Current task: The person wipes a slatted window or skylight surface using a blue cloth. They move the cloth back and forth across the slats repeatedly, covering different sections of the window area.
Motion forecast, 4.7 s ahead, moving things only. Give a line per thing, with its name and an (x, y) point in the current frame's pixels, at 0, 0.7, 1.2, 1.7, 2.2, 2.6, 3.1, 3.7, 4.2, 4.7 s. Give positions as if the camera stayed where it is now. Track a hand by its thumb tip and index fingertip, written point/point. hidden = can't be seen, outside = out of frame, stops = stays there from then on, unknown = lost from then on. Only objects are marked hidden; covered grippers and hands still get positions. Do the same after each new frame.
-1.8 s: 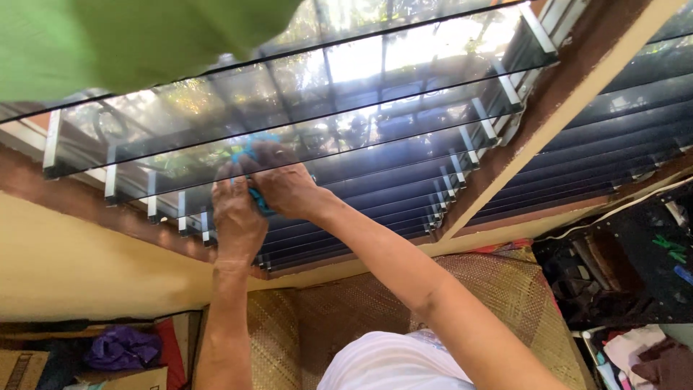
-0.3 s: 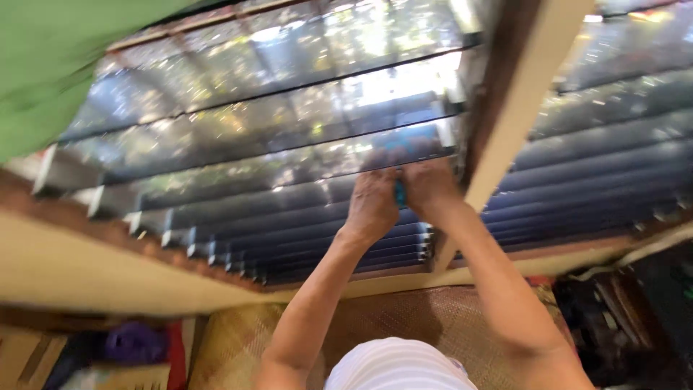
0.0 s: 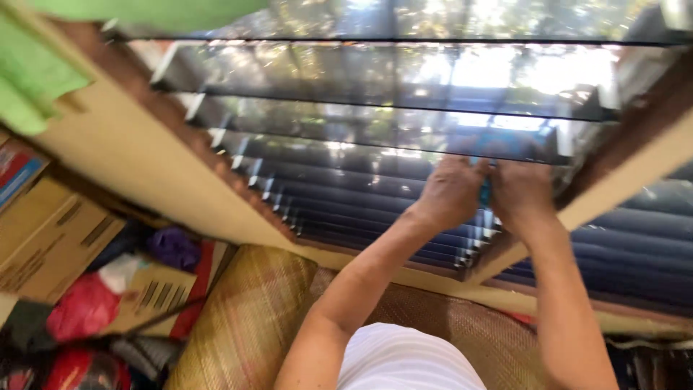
blue cloth: (489, 168) (482, 164) (400, 156) (311, 151) (258, 149) (242, 142) (257, 143) (340, 153) (418, 164) (487, 177)
left hand: (470, 186)/(486, 169) (464, 184)/(476, 168) (386, 176)/(399, 162) (304, 164)/(312, 147) (250, 156)/(249, 135) (239, 155)/(242, 134) (250, 153)/(252, 128) (325, 177)/(330, 143) (394, 193)/(411, 160) (465, 199)/(489, 164)
right hand: (489, 168)/(493, 169) (481, 163)/(482, 155) (400, 153)/(408, 158) (301, 144)/(309, 153) (260, 144)/(258, 141) (238, 136)/(244, 140) (243, 142)/(248, 140) (322, 161)/(330, 151) (412, 170)/(414, 170) (484, 178)/(484, 165)

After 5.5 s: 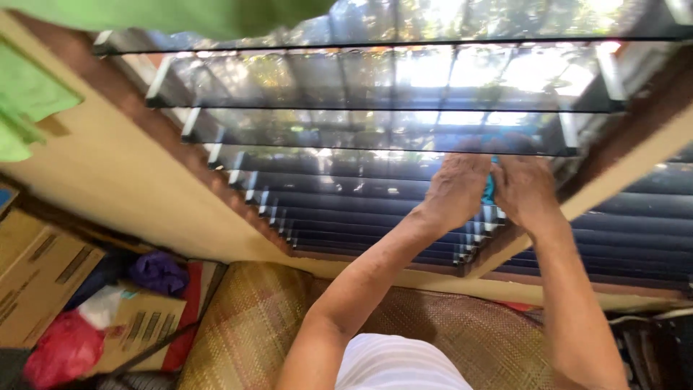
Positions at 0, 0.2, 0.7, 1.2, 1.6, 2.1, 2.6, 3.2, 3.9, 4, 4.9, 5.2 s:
blue cloth: (493, 169) (481, 166) (398, 164) (300, 164) (251, 162) (235, 166) (226, 143) (233, 130) (269, 134) (283, 135) (427, 140) (469, 141)
left hand: (482, 179)/(493, 158) (468, 182)/(478, 162) (390, 180)/(399, 168) (292, 173)/(303, 150) (244, 172)/(245, 147) (227, 192)/(217, 160) (213, 156)/(206, 126) (217, 135)/(218, 114) (257, 150)/(262, 114) (271, 153)/(274, 118) (417, 152)/(427, 119) (452, 152)/(468, 112)
right hand: (492, 167)/(494, 160) (481, 164)/(480, 157) (399, 162)/(402, 159) (281, 149)/(294, 150) (251, 160)/(255, 166) (227, 173)/(219, 163) (230, 148)/(218, 126) (241, 123)/(238, 128) (269, 132)/(267, 128) (280, 133)/(283, 129) (422, 135)/(426, 134) (469, 130)/(468, 133)

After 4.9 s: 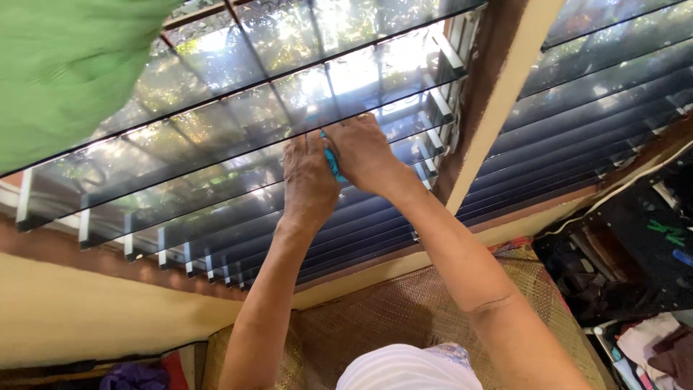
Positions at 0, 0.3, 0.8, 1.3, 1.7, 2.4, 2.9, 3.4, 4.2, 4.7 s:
blue cloth: (329, 146) (365, 133) (399, 123) (402, 127) (344, 145) (203, 195) (153, 218) (122, 221) (215, 186) (296, 159)
left hand: (325, 161)/(320, 129) (356, 148)/(354, 109) (384, 148)/(392, 107) (393, 129)/(395, 114) (333, 156)/(338, 142) (201, 207)/(188, 171) (141, 227)/(130, 201) (113, 239)/(110, 221) (211, 214)/(201, 179) (289, 186)/(286, 138)
right hand: (323, 144)/(327, 141) (359, 125)/(360, 128) (399, 116)/(400, 118) (398, 111)/(409, 118) (339, 134)/(349, 138) (184, 191)/(203, 190) (157, 206)/(164, 217) (134, 221)/(136, 227) (200, 191)/(209, 191) (291, 161)/(300, 169)

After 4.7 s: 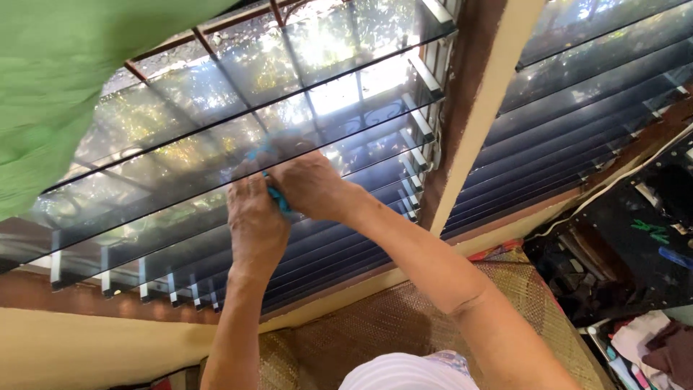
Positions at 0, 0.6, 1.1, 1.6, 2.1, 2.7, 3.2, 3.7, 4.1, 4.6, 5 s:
blue cloth: (273, 180) (354, 148) (385, 144) (365, 150) (283, 183) (189, 224) (117, 254) (97, 254) (117, 245) (193, 214) (258, 190)
left hand: (267, 208)/(261, 159) (343, 180)/(346, 138) (376, 164)/(381, 141) (355, 167)/(351, 135) (281, 197)/(272, 171) (189, 238)/(169, 202) (113, 272)/(90, 241) (98, 278)/(72, 247) (116, 265)/(93, 235) (195, 242)/(177, 208) (256, 221)/(243, 179)
right hand: (268, 182)/(278, 189) (351, 148)/(355, 156) (379, 136)/(386, 138) (360, 143)/(360, 136) (275, 177)/(286, 177) (173, 219)/(191, 219) (108, 247)/(118, 244) (108, 245)/(115, 255) (114, 251)/(125, 253) (186, 224)/(192, 222) (253, 198)/(261, 199)

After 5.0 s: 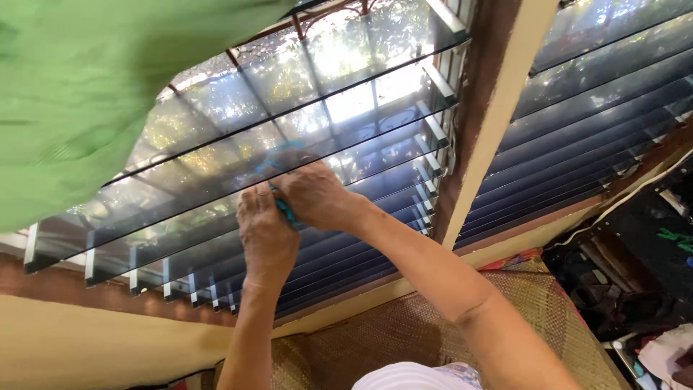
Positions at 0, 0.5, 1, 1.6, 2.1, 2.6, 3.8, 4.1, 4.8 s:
blue cloth: (279, 188) (347, 166) (399, 153) (401, 154) (348, 168) (267, 206) (138, 258) (125, 255) (178, 233)
left hand: (277, 218)/(266, 177) (339, 196)/(337, 149) (385, 180)/(392, 150) (389, 172)/(380, 130) (342, 187)/(334, 154) (264, 214)/(247, 190) (117, 269)/(101, 248) (120, 268)/(109, 252) (178, 252)/(158, 224)
right hand: (274, 197)/(281, 197) (342, 163)/(345, 173) (399, 150)/(399, 155) (394, 143)/(396, 140) (346, 163)/(343, 157) (256, 199)/(267, 195) (158, 246)/(160, 256) (136, 247)/(141, 261) (161, 240)/(169, 237)

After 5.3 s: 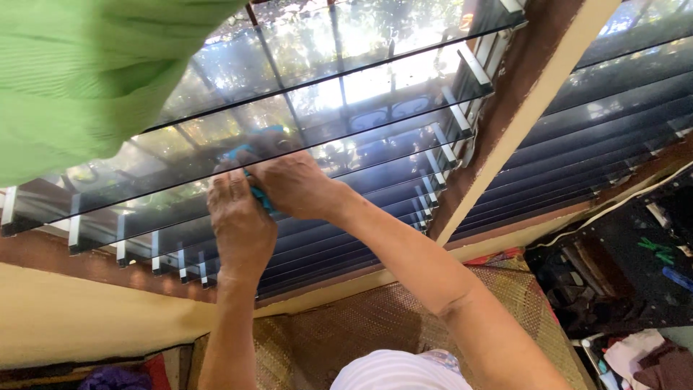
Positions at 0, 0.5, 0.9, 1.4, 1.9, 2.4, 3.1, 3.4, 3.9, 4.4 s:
blue cloth: (254, 175) (331, 158) (390, 150) (421, 142) (420, 137) (363, 151) (243, 190) (189, 204) (138, 223) (113, 223)
left hand: (251, 204)/(238, 163) (323, 188)/(319, 142) (371, 177)/(380, 142) (413, 157)/(412, 128) (406, 154)/(405, 121) (352, 170)/(350, 137) (242, 202)/(222, 172) (187, 220)/(162, 188) (129, 240)/(111, 212) (109, 242)/(96, 217)
right hand: (241, 180)/(249, 186) (326, 158)/(329, 166) (387, 143)/(385, 148) (413, 128)/(420, 135) (411, 126)/(407, 116) (360, 140)/(366, 141) (230, 179)/(250, 181) (174, 194)/(193, 196) (140, 212)/(149, 219) (122, 216)/(128, 232)

